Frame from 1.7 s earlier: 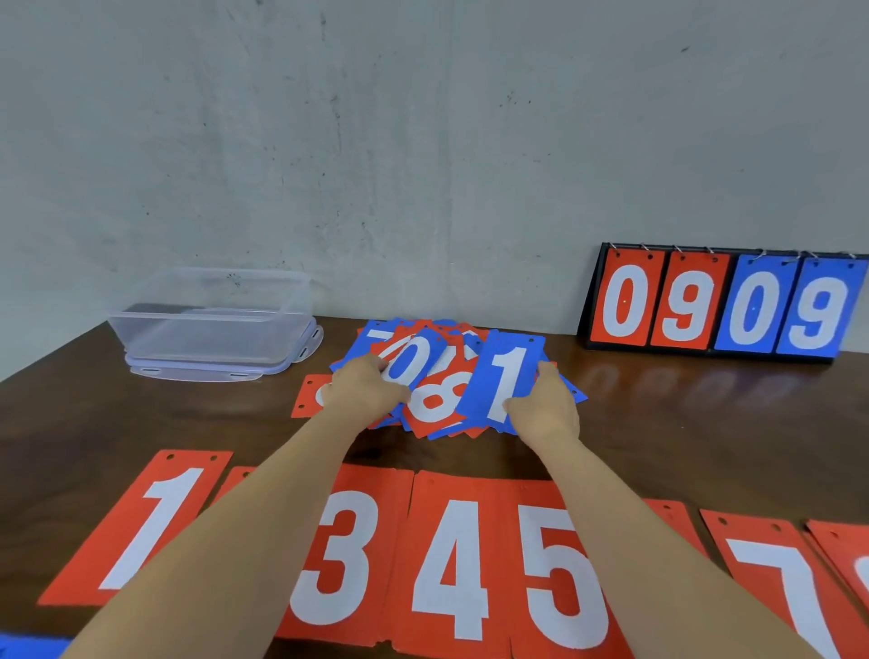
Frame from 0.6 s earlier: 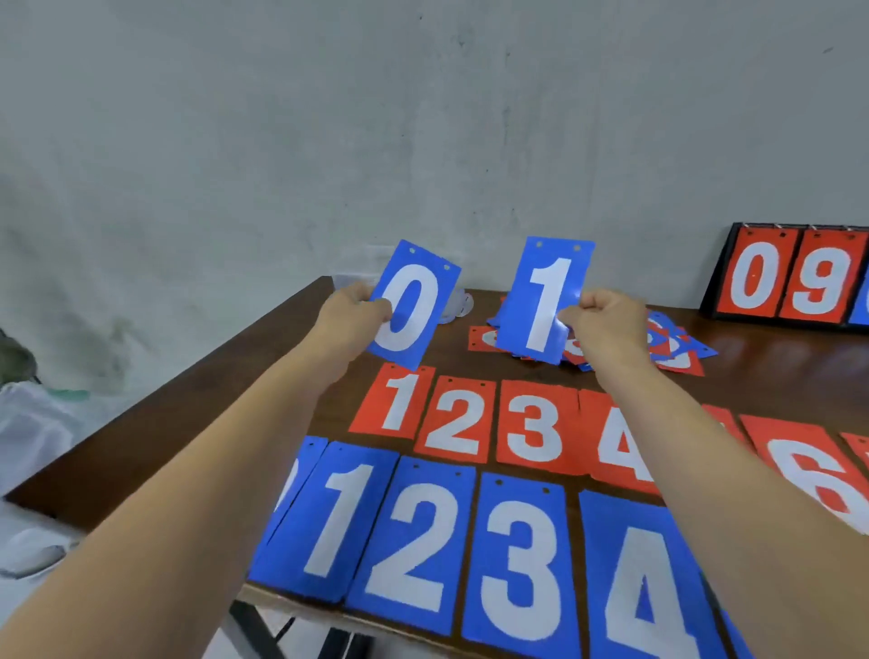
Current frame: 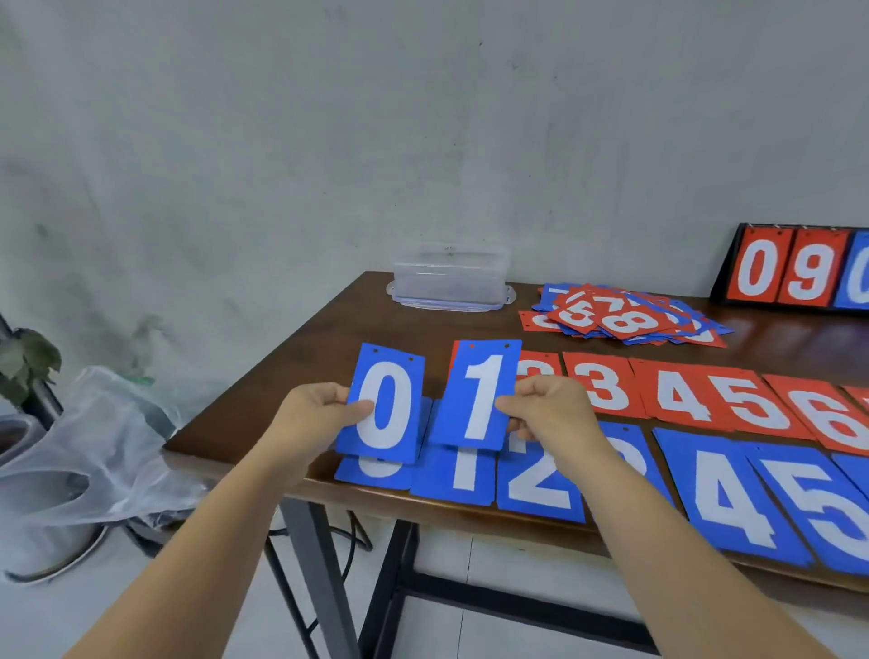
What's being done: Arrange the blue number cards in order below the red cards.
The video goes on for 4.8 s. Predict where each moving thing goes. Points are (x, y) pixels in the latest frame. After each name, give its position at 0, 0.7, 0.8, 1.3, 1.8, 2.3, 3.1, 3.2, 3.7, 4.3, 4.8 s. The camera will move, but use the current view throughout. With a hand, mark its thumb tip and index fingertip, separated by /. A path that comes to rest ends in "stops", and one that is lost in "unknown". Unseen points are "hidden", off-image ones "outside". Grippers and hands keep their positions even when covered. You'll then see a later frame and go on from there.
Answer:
blue 0 card: (384, 404) (389, 437) (390, 437) (359, 435) (359, 435) (359, 435) (359, 435) (359, 435) (359, 435) hidden hidden
blue 1 card: (478, 394) (460, 447) (459, 449) (450, 437) stops
red 5 card: (577, 315) (577, 315) (577, 315) (577, 315) (577, 315) (575, 319) (572, 333) (571, 331) (553, 322) (671, 315) (734, 380)
red 8 card: (629, 323) (629, 323) (629, 323) (629, 323) (629, 323) (634, 328) (642, 332) (642, 331) (657, 320) (794, 312) outside
left hand: (374, 404)/(367, 414) (367, 433)/(352, 413) (371, 427)/(362, 400) (530, 372)/(520, 343) (590, 330)/(584, 309) (594, 334)/(579, 329) (596, 336)/(567, 314) (593, 335)/(564, 313) (556, 324)/(536, 314) (666, 321)/(663, 312) (739, 377)/(712, 367)
right hand: (501, 399)/(507, 393) (482, 438)/(495, 411) (480, 433)/(490, 407) (568, 383)/(581, 349) (652, 339)/(668, 331) (650, 339)/(629, 324) (640, 339)/(644, 314) (640, 338)/(650, 315) (688, 325)/(681, 326) (828, 313)/(830, 322) outside

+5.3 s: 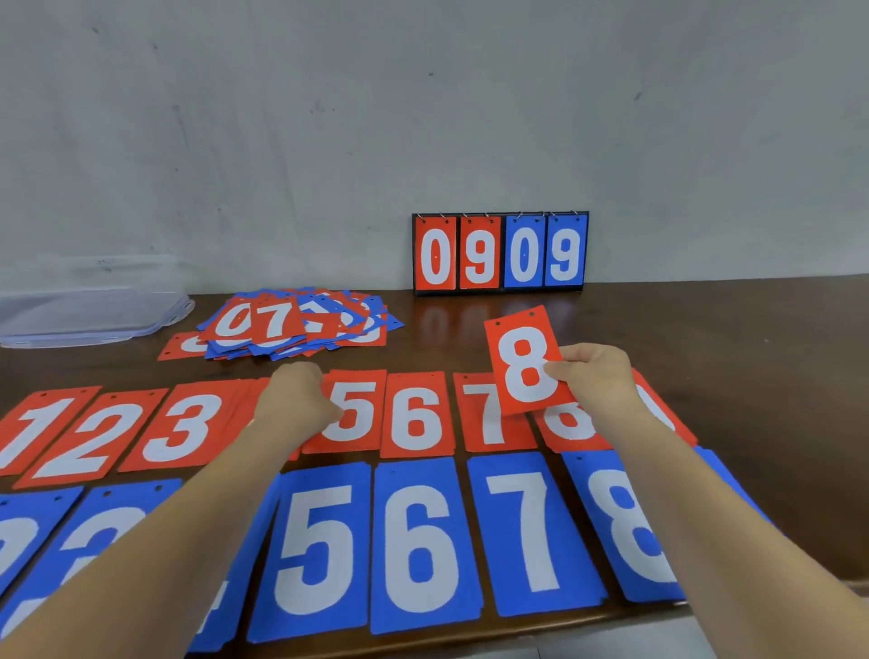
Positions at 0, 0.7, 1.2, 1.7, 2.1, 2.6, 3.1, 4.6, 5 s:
red 8 card: (525, 361) (555, 408) (567, 402) stops
red 0 card: (236, 319) (236, 319) (236, 319) (236, 319) (236, 319) (227, 335) (232, 336) outside outside
red 7 card: (274, 319) (274, 319) (274, 319) (274, 319) (274, 319) (318, 327) (322, 331) (201, 333) (78, 384)
left hand: (338, 409)/(316, 375) (358, 405)/(337, 369) (371, 403)/(346, 358) (246, 363)/(233, 335) (233, 341)/(231, 317) (212, 328)/(211, 316) (234, 349)/(224, 321) outside outside
right hand: (546, 363)/(547, 355) (587, 408)/(595, 383) (478, 391)/(494, 340) (352, 351)/(367, 333) (255, 334)/(274, 309) (318, 328)/(331, 318) (295, 339)/(332, 313) (209, 341)/(207, 341) (92, 388)/(82, 384)

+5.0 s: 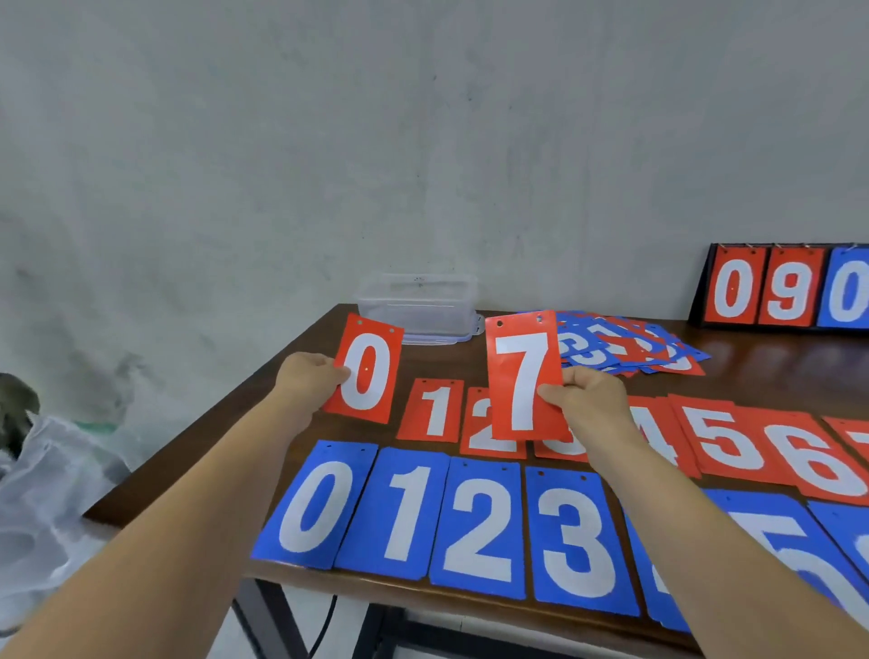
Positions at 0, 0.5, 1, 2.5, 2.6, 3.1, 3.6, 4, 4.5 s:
red 0 card: (365, 370) (371, 401) (380, 405) (388, 402) stops
red 7 card: (524, 376) (498, 393) (536, 414) outside outside outside stops
blue 9 card: (579, 353) (579, 353) (579, 353) (579, 353) (579, 353) (579, 353) (579, 353) (579, 353) (601, 358)
left hand: (349, 369)/(346, 372) (354, 397)/(348, 402) (385, 398)/(373, 378) (726, 470)/(674, 416) (729, 472)/(679, 417) (752, 470)/(703, 413) (737, 435)/(694, 385) (579, 368)/(561, 345) (559, 365)/(551, 344)
right hand: (541, 381)/(540, 377) (505, 395)/(504, 391) (549, 420)/(548, 414) outside outside outside (843, 437)/(847, 398) (667, 376)/(666, 358) (600, 375)/(606, 355)

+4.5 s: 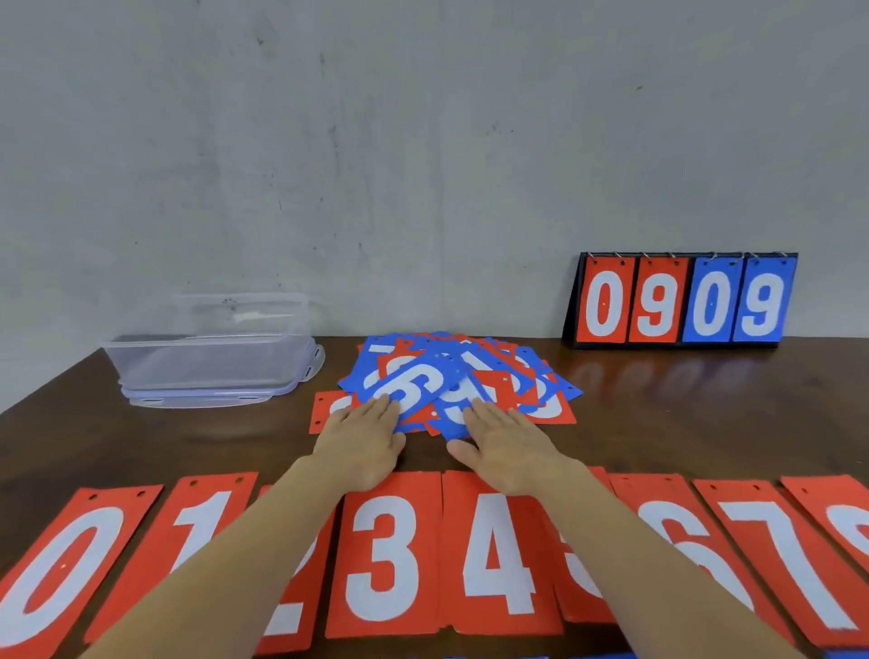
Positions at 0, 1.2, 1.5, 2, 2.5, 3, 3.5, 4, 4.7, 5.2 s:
blue 6 card: (409, 387) (392, 382) (433, 371) (571, 453) outside outside outside stops
blue 9 card: (462, 404) (532, 387) (571, 368) (720, 414) outside outside outside outside outside hidden
left hand: (402, 428)/(397, 393) (369, 378)/(360, 374) (409, 372)/(407, 373) (556, 460)/(551, 460) outside/(714, 637) outside outside outside (555, 487)/(503, 422) (442, 418)/(411, 375)
right hand: (453, 440)/(466, 402) (551, 386)/(548, 382) (592, 370)/(592, 368) (762, 414)/(765, 408) outside outside outside outside (657, 478)/(657, 410) (464, 419)/(482, 374)

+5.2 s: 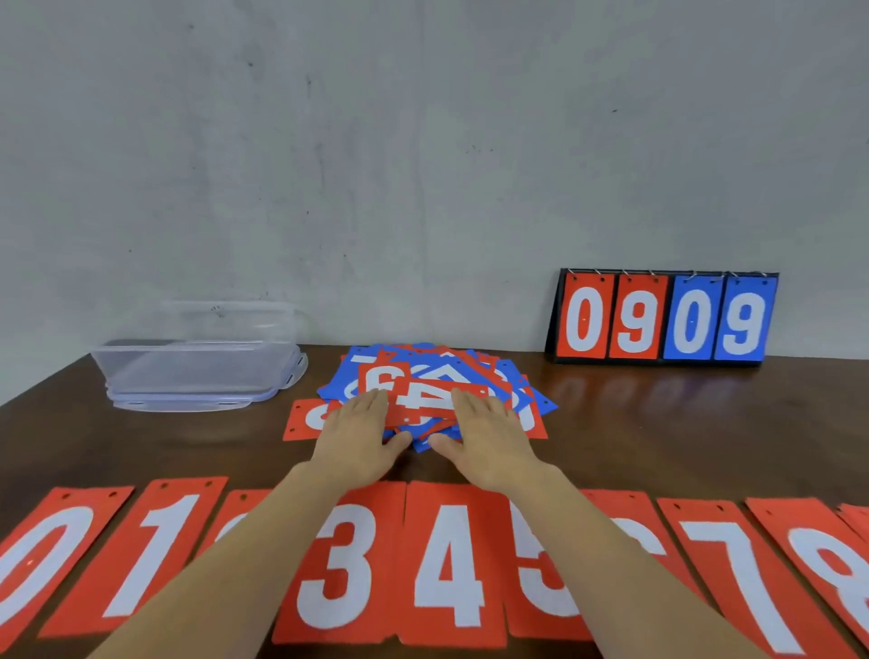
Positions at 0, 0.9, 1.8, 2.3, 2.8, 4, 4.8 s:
red 9 card: (384, 380) (388, 411) (373, 370) (399, 373) (498, 434) (566, 417) (718, 494)
red 4 card: (432, 398) (492, 417) (498, 406) (522, 373) (488, 382) (440, 530) (448, 559)
left hand: (411, 428)/(385, 385) (404, 435)/(349, 420) (368, 385)/(351, 373) (383, 374)/(376, 358) (435, 319)/(457, 353) (427, 511)/(393, 477) (502, 524)/(467, 467)
right hand: (432, 430)/(454, 386) (484, 426)/(540, 403) (500, 412)/(537, 398) (536, 391)/(535, 377) (514, 381)/(505, 381) (628, 439)/(626, 441) (857, 567)/(850, 559)

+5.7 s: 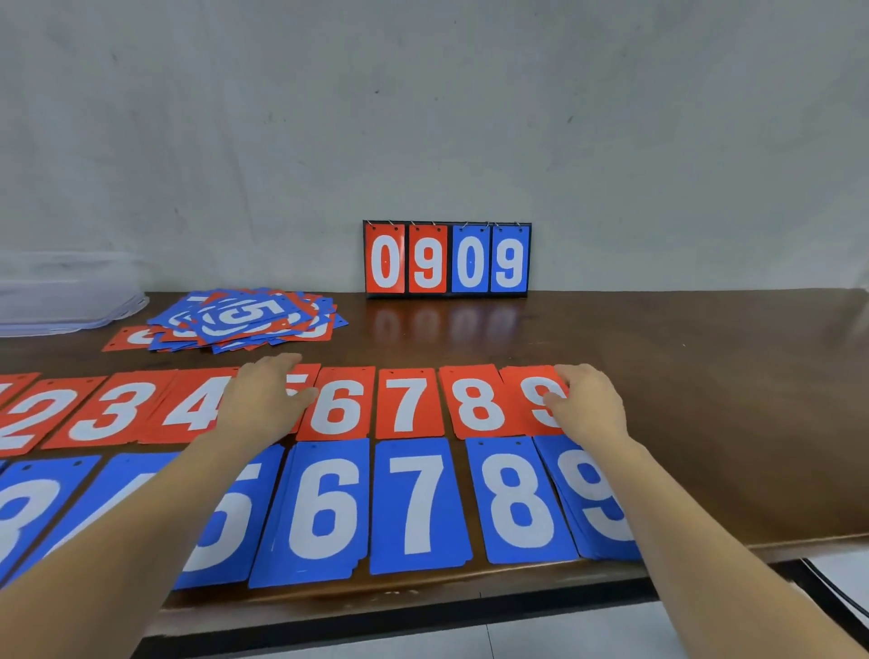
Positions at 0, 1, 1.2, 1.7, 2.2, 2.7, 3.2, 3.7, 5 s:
red 9 card: (543, 401) (568, 398) stops
blue 6 card: hidden hidden hidden (216, 316) (222, 317) (212, 297) (225, 306) (244, 319) (329, 484)
blue 5 card: (248, 314) (248, 314) (248, 314) (262, 328) (291, 331) (315, 307) (228, 291) (219, 336) (224, 492)
left hand: (315, 387)/(293, 349) (184, 348)/(173, 321) (167, 341)/(166, 316) (192, 324)/(197, 310) (223, 325)/(196, 313) (181, 296)/(183, 292) (194, 305)/(198, 308) (198, 338)/(179, 348) (184, 494)/(180, 468)
right hand: (548, 388)/(560, 365) (266, 344)/(292, 313) (223, 336)/(255, 311) (250, 337)/(263, 328) (262, 331)/(320, 309) (317, 306)/(331, 309) (239, 291)/(237, 291) (255, 320)/(252, 327) (345, 482)/(376, 457)

